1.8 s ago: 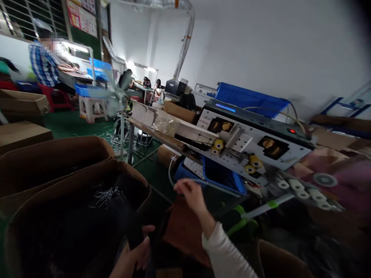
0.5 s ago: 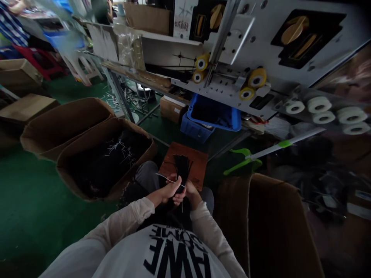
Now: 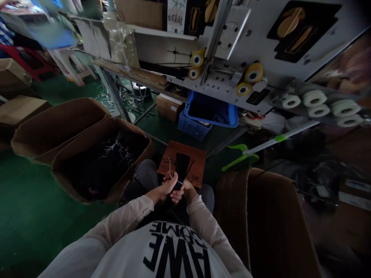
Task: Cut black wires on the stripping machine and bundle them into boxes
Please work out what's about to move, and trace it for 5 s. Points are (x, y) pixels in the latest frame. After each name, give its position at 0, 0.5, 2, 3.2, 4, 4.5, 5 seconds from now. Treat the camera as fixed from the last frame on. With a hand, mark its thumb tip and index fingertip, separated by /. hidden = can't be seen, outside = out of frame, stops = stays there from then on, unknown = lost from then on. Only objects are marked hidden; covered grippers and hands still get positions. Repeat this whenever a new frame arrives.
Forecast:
bundle of black wires: (180, 175) (177, 175) (174, 173) (173, 174) (170, 175) (171, 176) (170, 179)
white tie wire: (173, 177) (173, 182) (174, 179) (181, 183) (178, 181) (173, 181) (175, 184)
left hand: (177, 172)/(182, 189) (174, 173)/(177, 190) (172, 182)/(171, 166) (173, 181)/(173, 181) (165, 180)/(165, 181) (172, 185)/(174, 182) (173, 184)/(175, 183)

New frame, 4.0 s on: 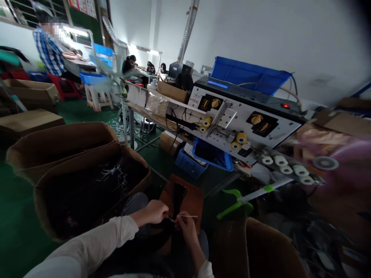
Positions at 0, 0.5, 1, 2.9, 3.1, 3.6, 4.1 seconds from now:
bundle of black wires: (175, 208) (175, 210) (173, 214) (123, 182) (119, 184) (106, 191) (105, 184)
white tie wire: (179, 219) (174, 218) (174, 223) (138, 168) (129, 169) (122, 177) hidden
left hand: (167, 215)/(165, 217) (174, 222)/(175, 219) (173, 222)/(175, 221) (112, 212)/(112, 211) (111, 205)/(109, 204) (105, 205)/(102, 205) (126, 172)/(126, 165)
right hand: (177, 217)/(178, 219) (176, 221)/(175, 222) (177, 222)/(177, 223) (140, 154)/(142, 156) (138, 161)/(141, 160) (164, 161)/(164, 159) (170, 140)/(171, 139)

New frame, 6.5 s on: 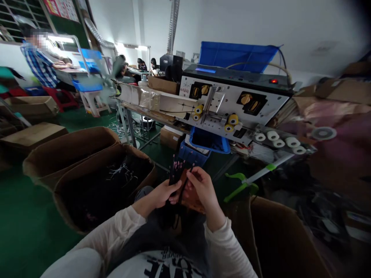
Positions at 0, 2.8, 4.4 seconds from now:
bundle of black wires: (175, 181) (170, 178) (132, 179)
left hand: (183, 182)/(184, 190) (180, 173)/(183, 178) (142, 182)/(147, 187)
right hand: (188, 173)/(188, 174) (178, 158)/(177, 167) unknown

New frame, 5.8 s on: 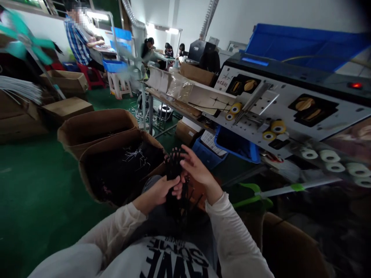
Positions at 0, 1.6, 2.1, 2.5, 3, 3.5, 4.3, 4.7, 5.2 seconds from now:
bundle of black wires: (173, 178) (139, 184) (140, 181) (141, 179) (152, 181) (180, 178) (211, 184) (192, 179) (180, 183)
left hand: (181, 175)/(183, 179) (147, 183)/(150, 186) unknown

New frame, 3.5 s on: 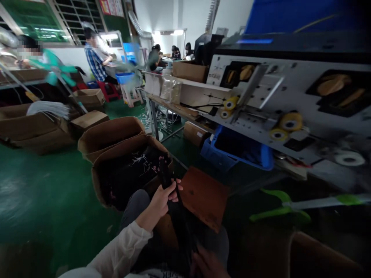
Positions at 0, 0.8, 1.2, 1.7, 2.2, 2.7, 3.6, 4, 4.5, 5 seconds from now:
bundle of black wires: (170, 189) (202, 198) (180, 191) (167, 195) (155, 187) (150, 183) (148, 184) (175, 176) (185, 141) (173, 156)
small bunch of black wires: hidden hidden hidden (201, 109) (201, 109) (194, 110) (195, 123) (236, 171) (220, 182) (207, 191)
left hand: (178, 183)/(180, 182) (214, 199)/(216, 198) (190, 191)/(195, 191) (173, 192)/(175, 197) (162, 185)/(164, 191) (157, 184)/(162, 190) (155, 183)/(160, 188) (175, 160)/(177, 158) (183, 117)/(186, 119) (180, 157)/(188, 157)
right hand: (193, 254)/(189, 267) (215, 217)/(210, 218) (202, 250)/(198, 248) (184, 244)/(181, 248) (195, 156)/(196, 153) (206, 110)/(207, 112) (208, 132)/(204, 131) (259, 178)/(254, 174) unknown

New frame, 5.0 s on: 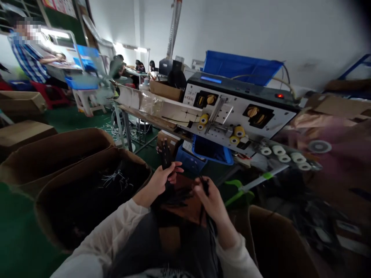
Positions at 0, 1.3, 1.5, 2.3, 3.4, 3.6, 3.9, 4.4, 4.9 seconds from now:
bundle of black wires: (168, 166) (166, 179) (169, 181) (172, 184) (167, 190) (159, 192) (149, 191) (147, 189) (146, 188)
small bunch of black wires: (204, 189) (186, 186) (182, 189) (181, 169) hidden hidden hidden hidden hidden
left hand: (176, 165)/(180, 165) (178, 177)/(179, 178) (182, 181)/(181, 181) (182, 184)/(178, 193) (177, 191)/(179, 192) (169, 188)/(170, 192) (160, 191)/(161, 195) (158, 189)/(160, 193) (156, 188)/(159, 193)
right hand: (197, 187)/(197, 181) (181, 182)/(180, 190) (179, 186)/(174, 191) (182, 174)/(179, 179) (177, 168)/(173, 163) (182, 163)/(180, 160) (186, 136)/(187, 134) (186, 127)/(187, 128) (188, 123)/(187, 123)

